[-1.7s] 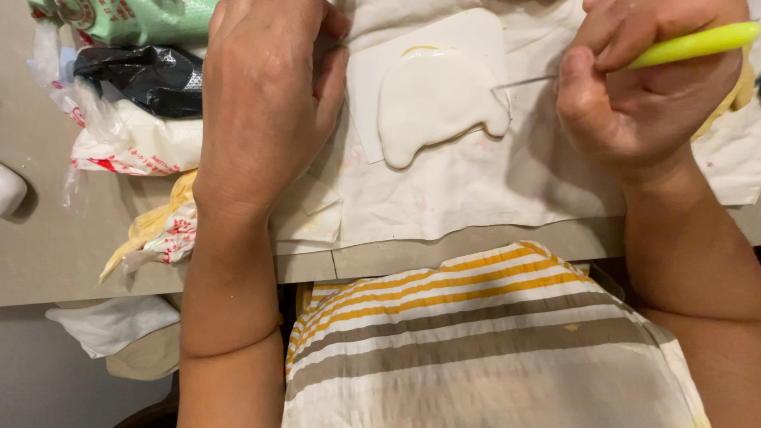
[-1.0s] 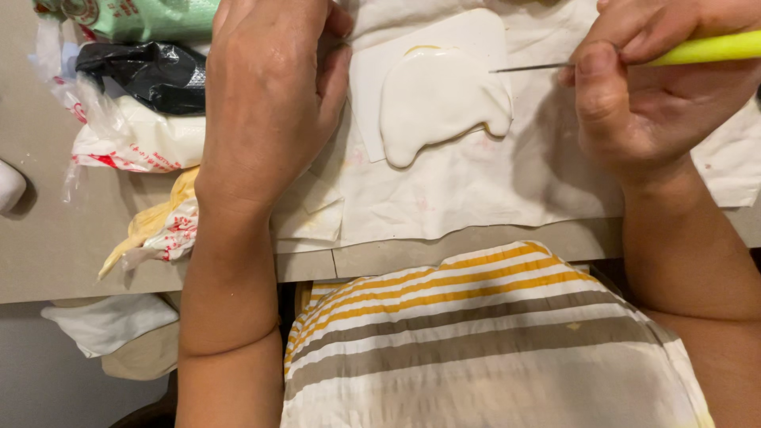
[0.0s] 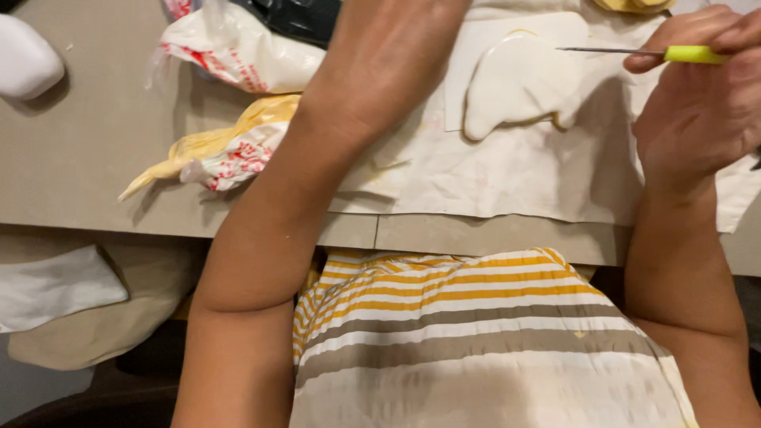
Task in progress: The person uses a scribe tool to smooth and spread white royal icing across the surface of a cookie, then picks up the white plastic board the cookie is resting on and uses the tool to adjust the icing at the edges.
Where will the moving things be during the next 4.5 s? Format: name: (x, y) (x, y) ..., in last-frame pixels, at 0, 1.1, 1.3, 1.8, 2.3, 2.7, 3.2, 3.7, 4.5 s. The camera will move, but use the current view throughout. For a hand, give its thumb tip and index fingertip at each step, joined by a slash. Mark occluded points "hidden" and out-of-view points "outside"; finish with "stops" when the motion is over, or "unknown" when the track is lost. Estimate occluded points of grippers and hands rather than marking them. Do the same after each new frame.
scribe tool with yellow-green handle: (675, 53) (617, 92) (508, 158) (460, 177) (571, 26) (531, 21) (516, 41) (516, 53) (511, 80)
right hand: (661, 53)/(685, 42) (655, 95)/(641, 79) (518, 174)/(514, 161) (475, 200)/(464, 181) (584, 34)/(593, 13) (534, 20)/(542, 1) (506, 41)/(519, 23) (490, 52)/(514, 46) (487, 80)/(509, 69)

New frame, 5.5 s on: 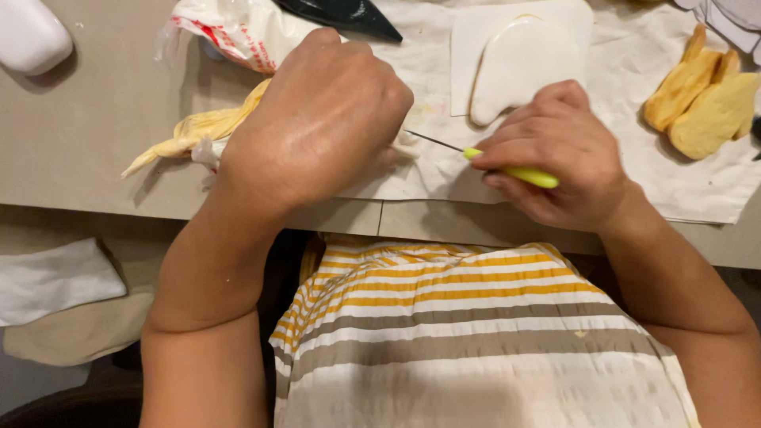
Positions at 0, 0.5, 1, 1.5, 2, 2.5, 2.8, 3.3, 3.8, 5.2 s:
scribe tool with yellow-green handle: (484, 157) (514, 198) (670, 93) (542, 106) (494, 159) (583, 111) (558, 88) (553, 89) (474, 142) (542, 90)
left hand: (389, 157)/(368, 129) (398, 139)/(395, 79) (411, 15)/(426, 4) (423, 21)/(428, 21) unknown
right hand: (484, 170)/(485, 156) (526, 222)/(521, 204) (695, 136)/(683, 108) (523, 114)/(539, 94) (479, 176)/(504, 146) (568, 115)/(574, 103) (552, 80)/(580, 67) (521, 82)/(559, 74) (445, 138)/(476, 125) (535, 89)/(547, 76)

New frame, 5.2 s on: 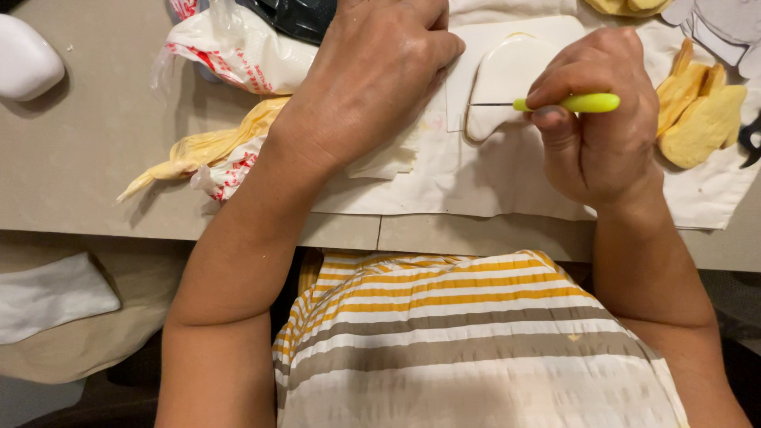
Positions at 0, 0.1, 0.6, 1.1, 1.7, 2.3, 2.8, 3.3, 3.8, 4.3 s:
scribe tool with yellow-green handle: (541, 105) (536, 102) (527, 111) (521, 126) (522, 148) (751, 85) (511, 134) (597, 123) (558, 82) (526, 84)
left hand: (435, 66)/(432, 66) (436, 69)/(432, 66) (440, 68)/(437, 64) (443, 67)/(437, 65) (441, 72)/(437, 66) (438, 73)/(446, 57) (424, 109)/(450, 46) (402, 133)/(416, 79) (428, 87)/(437, 64) (426, 87)/(436, 63)
right hand: (535, 104)/(545, 92) (527, 102)/(538, 90) (511, 105)/(529, 100) (505, 125)/(524, 113) (510, 149)/(529, 138) outside/(733, 81) (528, 140)/(543, 118) (633, 135)/(596, 137) (569, 82)/(577, 74) (508, 90)/(527, 79)

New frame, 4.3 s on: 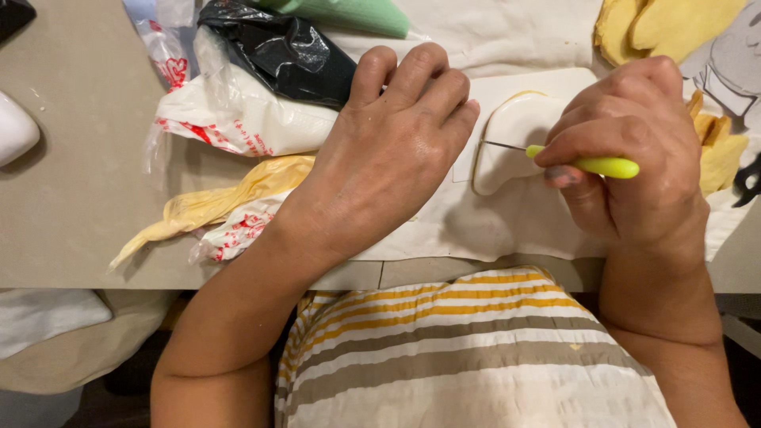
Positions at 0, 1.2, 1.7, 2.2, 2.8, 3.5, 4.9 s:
scribe tool with yellow-green handle: (553, 156) (577, 122) (600, 110) (690, 162) (452, 273) (617, 103) (563, 124)
left hand: (439, 135)/(452, 108) (440, 138)/(454, 106) (440, 139)/(454, 109) (435, 146)/(455, 123) (394, 201)/(412, 133) (432, 140)/(448, 120) (429, 138)/(445, 114)
right hand: (532, 163)/(553, 146) (568, 118)/(588, 111) (596, 109)/(613, 98) (686, 193)/(660, 169) (467, 293)/(446, 277) (636, 105)/(638, 93) (574, 128)/(576, 121)

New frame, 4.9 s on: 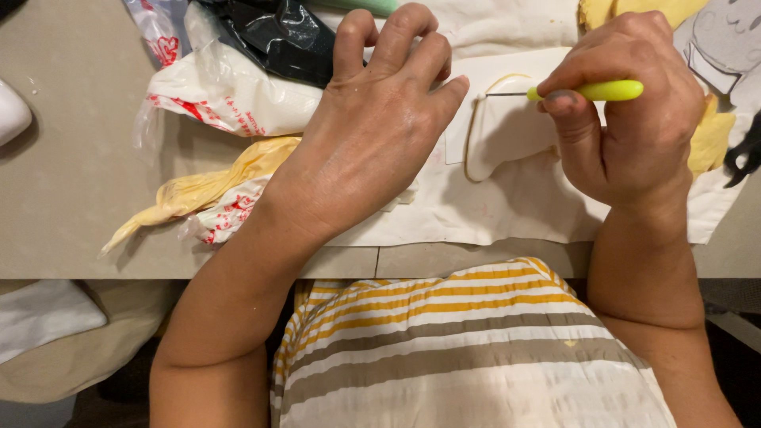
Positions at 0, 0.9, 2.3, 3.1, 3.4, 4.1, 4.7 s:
scribe tool with yellow-green handle: (553, 93) (493, 215) (523, 162) (513, 197) (512, 208) (445, 235) (635, 168)
left hand: (424, 113)/(439, 90) (393, 181)/(416, 113) (410, 120)/(416, 113) (408, 123)/(417, 117) (411, 123)/(418, 116) (395, 211)/(442, 98) (418, 196)/(433, 93)
right hand: (564, 95)/(565, 90) (489, 244)/(502, 222) (509, 163)/(529, 150) (489, 207)/(517, 191) (486, 211)/(519, 203) (448, 247)/(449, 238) (655, 161)/(629, 159)

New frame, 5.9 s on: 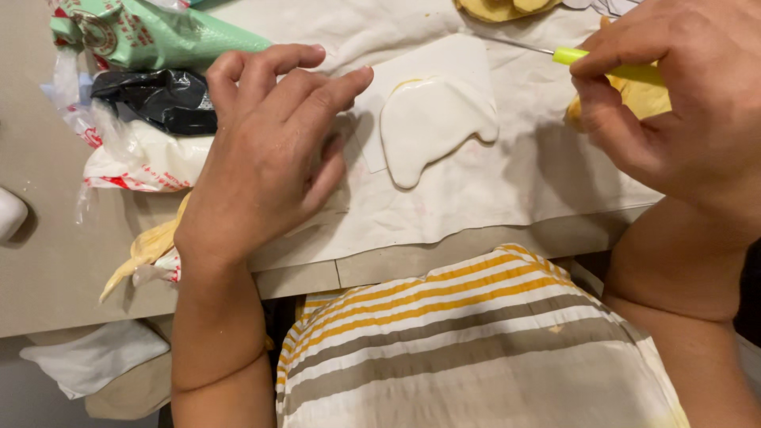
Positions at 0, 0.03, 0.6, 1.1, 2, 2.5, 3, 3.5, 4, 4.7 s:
scribe tool with yellow-green handle: (573, 57) (576, 59) (556, 111) (543, 102) (361, 197) (353, 149) (494, 60) (457, 70) (467, 69) (478, 64)
left hand: (340, 137)/(365, 81) (341, 142)/(367, 78) (335, 124)/(378, 38) (359, 114)/(399, 34) (268, 204)/(265, 196) (325, 167)/(313, 147) (347, 120)/(354, 91) (353, 113)/(358, 85) (349, 111)/(362, 75) (353, 108)/(365, 76)
right hand: (579, 103)/(584, 77) (582, 104)/(586, 77) (560, 129)/(569, 114) (547, 117)/(560, 88) (365, 204)/(356, 193) (373, 143)/(367, 136) (487, 66)/(501, 52) (455, 81)/(458, 67) (461, 79)/(466, 67) (473, 72)/(486, 60)

